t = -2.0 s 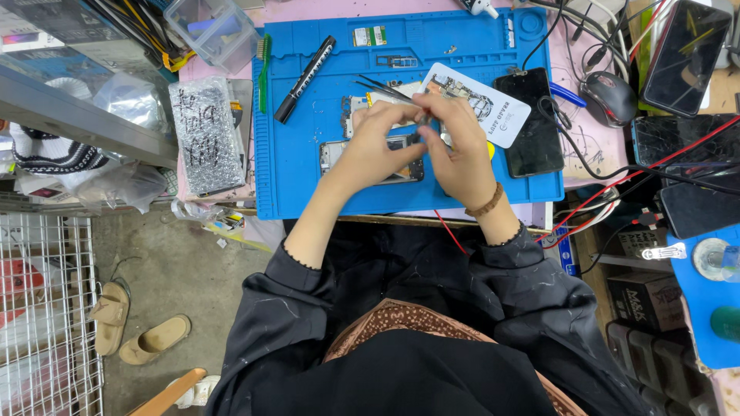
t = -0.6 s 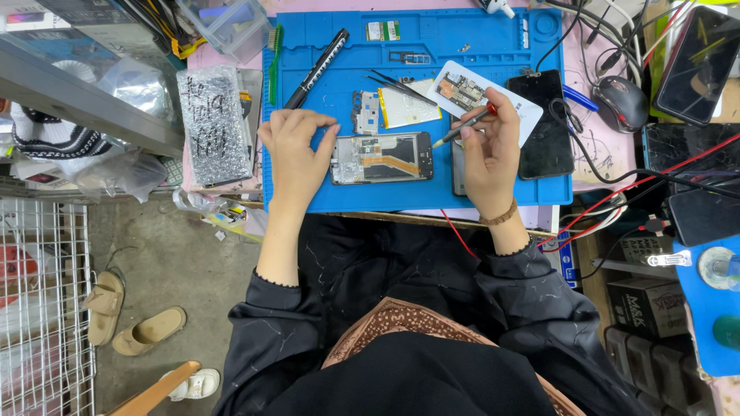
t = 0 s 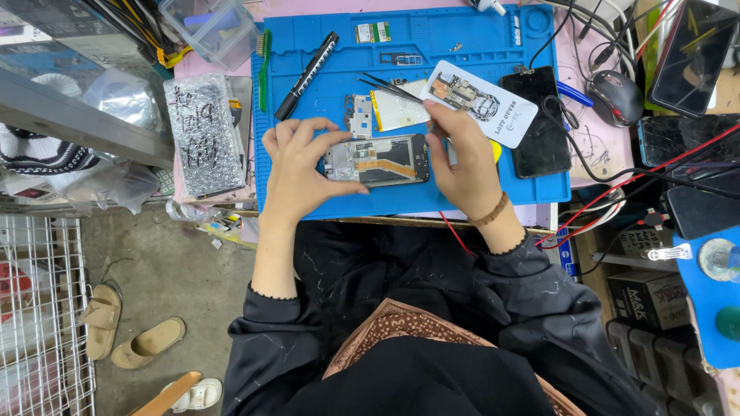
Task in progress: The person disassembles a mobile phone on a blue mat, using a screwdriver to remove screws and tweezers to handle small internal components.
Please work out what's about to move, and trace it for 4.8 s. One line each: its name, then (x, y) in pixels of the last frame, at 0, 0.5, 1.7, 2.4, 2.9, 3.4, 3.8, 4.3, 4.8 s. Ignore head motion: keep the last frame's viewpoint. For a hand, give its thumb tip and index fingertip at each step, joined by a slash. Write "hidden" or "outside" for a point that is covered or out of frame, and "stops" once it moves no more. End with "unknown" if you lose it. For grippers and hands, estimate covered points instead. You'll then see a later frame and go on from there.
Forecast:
precision screwdriver with red cap: (437, 127) (442, 127) (441, 127) (462, 122) (458, 136) (451, 137) (440, 152) (428, 148) (440, 142)
left hand: (363, 191)/(346, 140) (365, 198)/(349, 144) (364, 197)/(349, 143) (422, 174)/(418, 150) (330, 126)/(318, 132) (339, 137)/(335, 121) (385, 179)/(375, 149) (387, 189)/(375, 151) (389, 191)/(375, 154)
right hand: (431, 138)/(431, 106) (442, 133)/(446, 94) (436, 129)/(441, 92) (464, 129)/(493, 82) (457, 139)/(481, 98) (451, 140)/(470, 99) (433, 159)/(437, 130) (421, 166)/(426, 132) (433, 156)/(438, 127)

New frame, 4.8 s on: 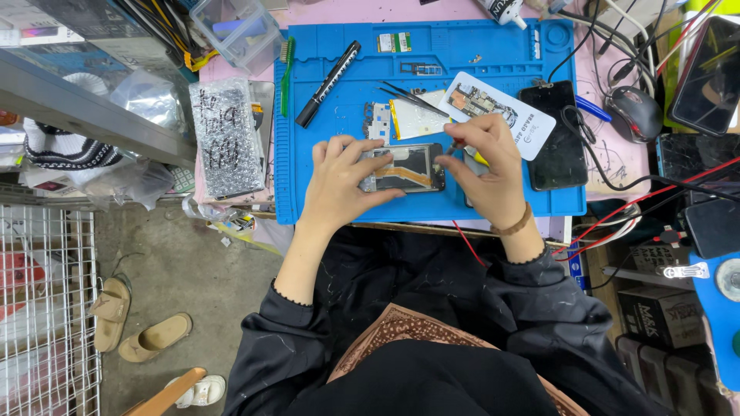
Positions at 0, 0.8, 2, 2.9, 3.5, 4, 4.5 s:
precision screwdriver with red cap: (453, 148) (439, 143) (452, 151) (472, 145) (455, 142) (453, 146) (458, 138)
left hand: (400, 195)/(388, 159) (436, 168)/(431, 147) (438, 179)/(435, 162) (353, 138)/(355, 123) (428, 198)/(427, 167) (429, 181)/(429, 145) (453, 158)/(451, 135)
right hand: (446, 161)/(452, 133) (439, 156)/(435, 126) (449, 154)/(459, 126) (473, 149)/(496, 113) (450, 153)/(453, 121) (460, 148)/(451, 119) (455, 147)/(456, 117)

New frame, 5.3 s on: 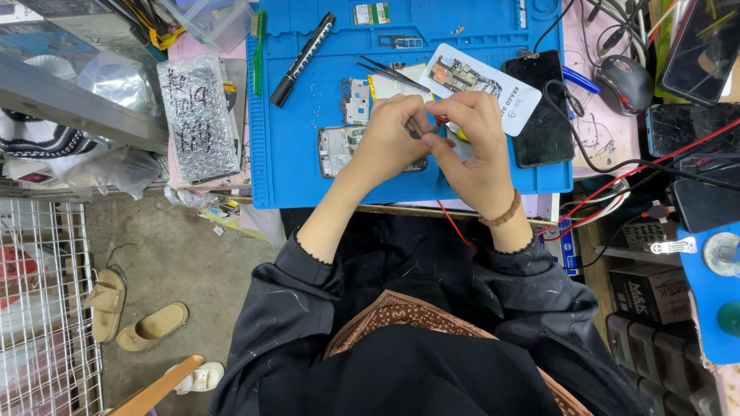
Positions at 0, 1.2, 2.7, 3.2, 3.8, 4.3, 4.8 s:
precision screwdriver with red cap: (435, 125) (458, 121) (434, 125) (438, 120) (445, 124) (458, 117) (455, 130)
left hand: (439, 140)/(424, 132) (322, 111)/(328, 102) (432, 144)/(431, 126) (438, 142)/(433, 128) (424, 160)/(426, 141) (426, 153)/(421, 150) (326, 97)/(329, 86)
right hand: (431, 137)/(435, 108) (459, 125)/(477, 86) (433, 138)/(432, 109) (437, 127)/(434, 100) (444, 125)/(450, 92) (458, 119)/(484, 81) (453, 129)/(472, 92)

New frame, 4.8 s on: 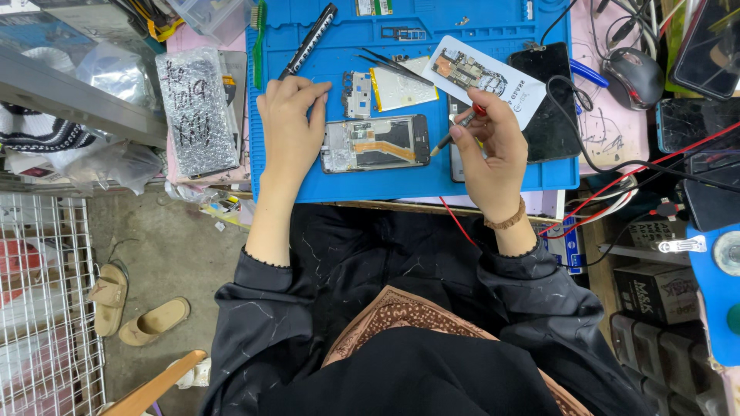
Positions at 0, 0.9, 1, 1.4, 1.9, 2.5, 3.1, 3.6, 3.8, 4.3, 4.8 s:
precision screwdriver with red cap: (456, 131) (445, 136) (447, 136) (450, 135) (447, 158) (464, 152) (460, 149) (432, 139) (428, 142) (439, 135) (435, 141)
left hand: (325, 97)/(328, 86) (414, 171)/(417, 131) stops
right hand: (454, 129)/(473, 93) (448, 137)/(456, 103) (450, 139)/(458, 105) (452, 138)/(466, 104) (451, 161)/(453, 144) (469, 159)/(495, 129) (464, 155)/(491, 123) (424, 143)/(425, 114) (429, 148)/(423, 121) (445, 149)/(439, 122) (436, 156)/(435, 129)

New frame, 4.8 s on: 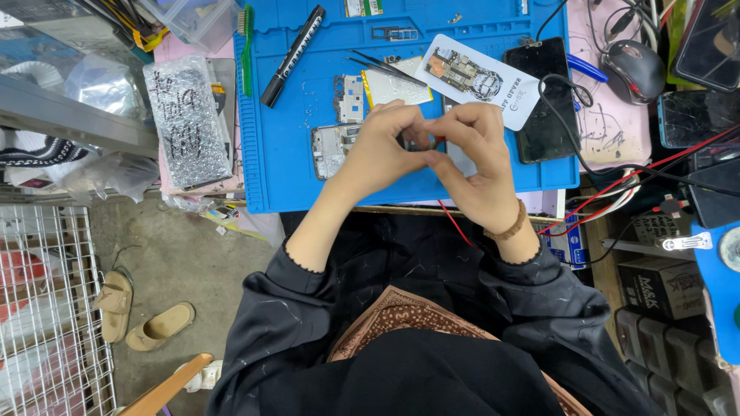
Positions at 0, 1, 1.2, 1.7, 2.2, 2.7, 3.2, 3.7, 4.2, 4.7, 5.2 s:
precision screwdriver with red cap: (432, 141) (464, 127) (453, 134) (437, 140) (409, 151) (399, 165) (409, 157) (430, 141) (421, 151) (460, 131) (501, 129)
left hand: (434, 157)/(423, 140) (398, 148)/(391, 143) (323, 107)/(309, 114) (321, 113)/(317, 110) (396, 160)/(393, 120) (393, 158)/(390, 123) (411, 167)/(419, 127) (425, 168)/(425, 138) (421, 166)/(416, 151) (414, 169)/(416, 143) (315, 92)/(299, 103)
right hand: (434, 156)/(432, 129) (470, 126)/(506, 89) (457, 134)/(483, 97) (440, 140)/(458, 100) (416, 155)/(408, 131) (409, 160)/(402, 142) (418, 148)/(414, 133) (432, 143)/(426, 116) (431, 151)/(417, 127) (464, 131)/(493, 98) (505, 131)/(538, 136)

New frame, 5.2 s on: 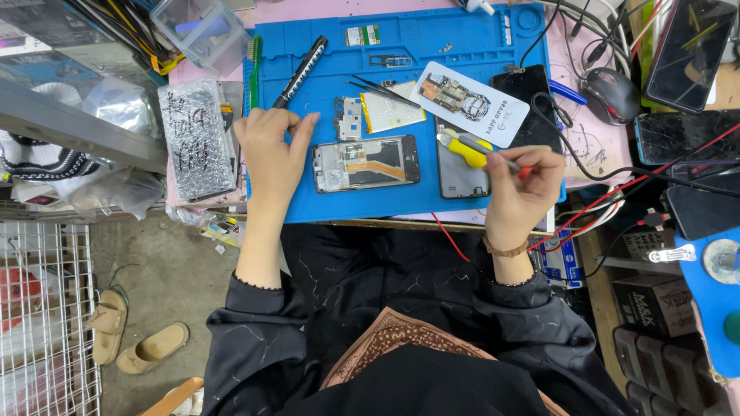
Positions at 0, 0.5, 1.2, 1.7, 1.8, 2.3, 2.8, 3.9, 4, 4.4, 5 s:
opened phone frame with orange flex cable: (365, 163) (365, 163) (366, 158) (372, 158) (373, 155) (385, 155) (384, 157) (370, 154) (370, 155) (373, 158) (371, 152)
precision screwdriver with red cap: (486, 153) (426, 125) stops
left hand: (319, 120)/(303, 129) (320, 129)/(307, 136) (366, 194)/(346, 138) (366, 185)/(344, 140) (368, 174)/(345, 139) (379, 167)/(362, 144) (379, 170)/(353, 134) (352, 138)/(388, 139) (354, 140)/(387, 140) (362, 146)/(388, 141) (371, 146)/(375, 132)
right hand: (492, 156)/(521, 161) (453, 140)/(454, 140) (452, 147)/(453, 135) (419, 163)/(425, 134) (416, 165)/(425, 142) (424, 155)/(439, 150) (421, 166)/(426, 148) (414, 214)/(413, 201) (412, 215)/(413, 204) (407, 228)/(406, 208) (405, 230)/(400, 211)

